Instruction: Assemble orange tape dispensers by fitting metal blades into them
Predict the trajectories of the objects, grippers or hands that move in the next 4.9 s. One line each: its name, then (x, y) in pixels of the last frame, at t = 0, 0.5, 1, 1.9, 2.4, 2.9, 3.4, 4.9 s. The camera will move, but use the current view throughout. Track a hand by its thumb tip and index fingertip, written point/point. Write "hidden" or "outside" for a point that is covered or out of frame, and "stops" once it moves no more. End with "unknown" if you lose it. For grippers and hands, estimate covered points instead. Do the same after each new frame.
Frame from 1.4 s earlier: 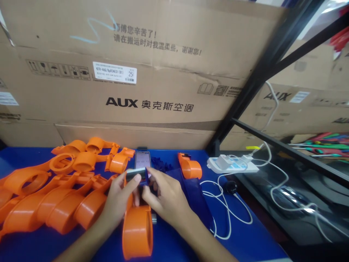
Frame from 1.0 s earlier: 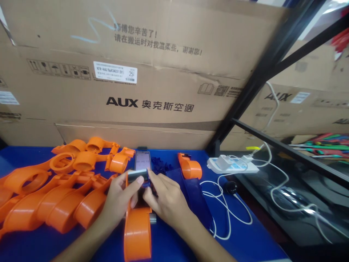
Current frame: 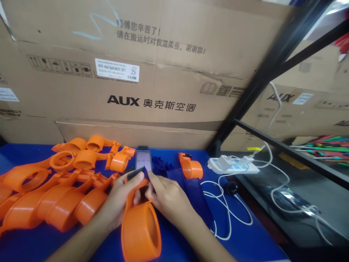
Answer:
orange tape dispenser with metal blade: (140, 220) (137, 222) (138, 224) (134, 229) (135, 229) (138, 224) (123, 213) (118, 214)
small blue plastic clip: (146, 173) (146, 176) (148, 179) (166, 160) (169, 153) hidden hidden hidden
narrow dark blade strip: hidden hidden hidden hidden hidden (147, 177) (157, 176) (162, 180)
left hand: (144, 172)/(143, 184) (144, 173)/(143, 190) (143, 173)/(143, 185) (149, 181)/(147, 185) (151, 181)/(147, 183) (142, 170)/(144, 178) (120, 157)/(136, 175) (121, 159)/(132, 171)
right hand: (152, 184)/(145, 171) (150, 186)/(146, 174) (149, 186)/(147, 174) (166, 159)/(168, 168) (172, 157)/(168, 155) (148, 181)/(145, 175) (162, 178)/(161, 178) (164, 180)/(168, 186)

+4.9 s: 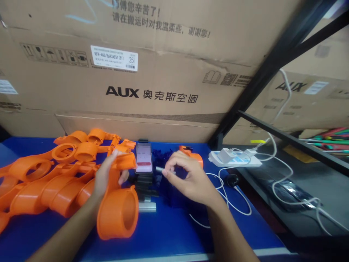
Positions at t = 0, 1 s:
orange tape dispenser with metal blade: (118, 202) (131, 179)
left hand: (121, 150)/(131, 162) (113, 151)/(132, 155)
right hand: (164, 170)/(167, 176) (139, 202)/(140, 164)

